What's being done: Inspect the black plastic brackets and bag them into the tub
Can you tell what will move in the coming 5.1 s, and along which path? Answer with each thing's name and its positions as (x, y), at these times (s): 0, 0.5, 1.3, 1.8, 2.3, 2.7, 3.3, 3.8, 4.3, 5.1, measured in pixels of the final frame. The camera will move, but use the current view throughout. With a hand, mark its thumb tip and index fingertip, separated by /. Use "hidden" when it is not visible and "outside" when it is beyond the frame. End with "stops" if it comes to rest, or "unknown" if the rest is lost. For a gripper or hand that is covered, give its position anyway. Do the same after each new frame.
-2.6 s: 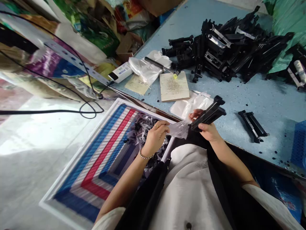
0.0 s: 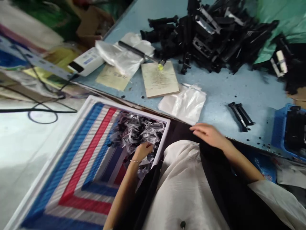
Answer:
black plastic bracket pair: (240, 116) (241, 116) (212, 111) (209, 111) (208, 108) (206, 107) (201, 102) (152, 143) hidden hidden
clear plastic bag: hidden (189, 101) (192, 101) (192, 102) (191, 101) (193, 100) (197, 101) (148, 156) hidden hidden
right hand: (196, 129)/(191, 128) (244, 127)/(249, 122) (218, 119)/(209, 127) (217, 119)/(208, 126) (216, 116)/(207, 125) (213, 115)/(204, 123) (204, 112)/(201, 120) (198, 118)/(192, 119) unknown

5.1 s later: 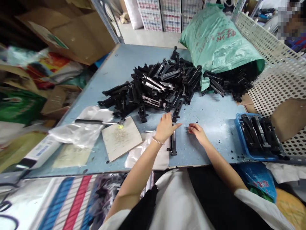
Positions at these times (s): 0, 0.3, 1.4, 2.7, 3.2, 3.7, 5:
black plastic bracket pair: (173, 142) (179, 139) (180, 138) (175, 134) (195, 142) (193, 146) (193, 146)
black plastic bracket pair: hidden hidden hidden hidden hidden (174, 132) (177, 142)
left hand: (182, 126)/(175, 115) (183, 135)/(182, 126) (180, 130)/(184, 135) (180, 130)/(178, 129) (192, 136)/(191, 131) (184, 135)/(180, 127) (183, 147)/(177, 129)
right hand: (189, 127)/(188, 125) (189, 130)/(187, 125) (181, 157)/(185, 152) (183, 147)/(187, 154) (179, 110)/(174, 110) (183, 126)/(186, 124) (182, 137)/(190, 136)

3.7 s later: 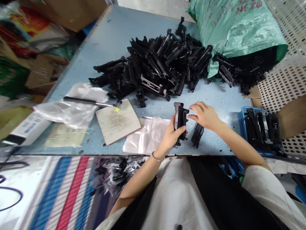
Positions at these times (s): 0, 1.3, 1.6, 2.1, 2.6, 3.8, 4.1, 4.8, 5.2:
black plastic bracket pair: (180, 122) (182, 133) (178, 130) (173, 121) (206, 139) stops
black plastic bracket pair: hidden hidden hidden hidden hidden (182, 119) (186, 123) (197, 135) (197, 135)
black plastic bracket pair: hidden hidden hidden hidden hidden hidden hidden (180, 115) (182, 124)
left hand: (187, 126)/(182, 116) (185, 138)/(179, 118) (182, 133)/(175, 115) (176, 120)/(173, 114) (187, 125)/(185, 118) (186, 121)/(183, 121) unknown
right hand: (186, 115)/(189, 113) (185, 128)/(193, 127) (187, 120)/(188, 130) (181, 122)/(185, 131) (194, 93)/(196, 97) (180, 142)/(186, 142) (182, 111)/(184, 119) (191, 119)/(192, 125) (187, 114)/(188, 123)

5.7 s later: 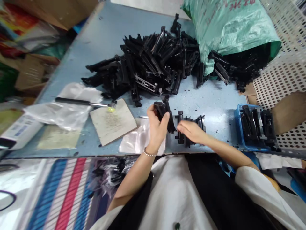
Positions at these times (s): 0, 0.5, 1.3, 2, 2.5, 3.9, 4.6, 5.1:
black plastic bracket pair: hidden (202, 76) (180, 121) (172, 129) (175, 149) (160, 144) (143, 152) (126, 172)
clear plastic bag: hidden hidden hidden hidden hidden (148, 132) (141, 145) (123, 185)
right hand: (177, 123)/(180, 128) (198, 81)/(198, 83) (187, 110)/(186, 118) (197, 130)/(196, 126) (186, 149)/(182, 141) (171, 144)/(165, 155) (155, 173)/(150, 164) (184, 120)/(178, 123)

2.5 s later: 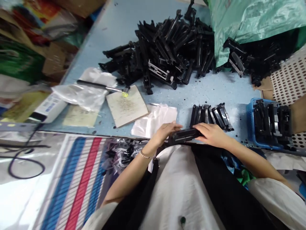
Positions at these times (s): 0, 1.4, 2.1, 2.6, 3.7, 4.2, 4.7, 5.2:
black plastic bracket pair: (196, 116) (196, 116) (196, 116) (189, 122) (165, 105) (168, 123) (164, 125) (139, 166)
black plastic bracket pair: (184, 135) (169, 130) (154, 134) (137, 153) hidden hidden hidden hidden
clear plastic bag: hidden (158, 119) (153, 128) (134, 164) hidden hidden hidden hidden
clear plastic bag: hidden hidden hidden hidden (159, 122) (156, 119) (155, 120) (145, 152)
left hand: (180, 124)/(181, 131) (155, 120)/(160, 111) (152, 147)/(157, 140) (146, 145)/(146, 148) (154, 122)/(159, 122) (153, 129)/(158, 117) (154, 128)/(161, 121) (144, 163)/(148, 156)
right hand: (195, 137)/(191, 129) (180, 131)/(174, 141) (165, 154)/(160, 146) (193, 110)/(187, 112) (170, 116)/(172, 116) (174, 130)/(171, 133) (171, 130)/(169, 132) (184, 134)/(181, 133)

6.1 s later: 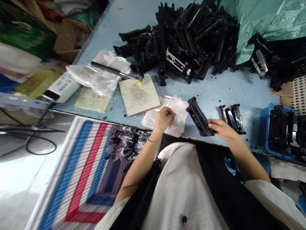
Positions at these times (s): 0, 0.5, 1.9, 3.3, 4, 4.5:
black plastic bracket pair: (228, 118) (228, 118) (227, 120) (191, 122) (196, 122) (191, 124)
black plastic bracket pair: (199, 117) (183, 128) hidden hidden hidden hidden
left hand: (173, 115)/(173, 116) (168, 122)/(173, 108) unknown
right hand: (206, 125)/(204, 128) (190, 131)/(190, 135) (228, 120)/(230, 116) (195, 128)/(195, 128) (198, 129)/(191, 128) (193, 132)/(188, 129)

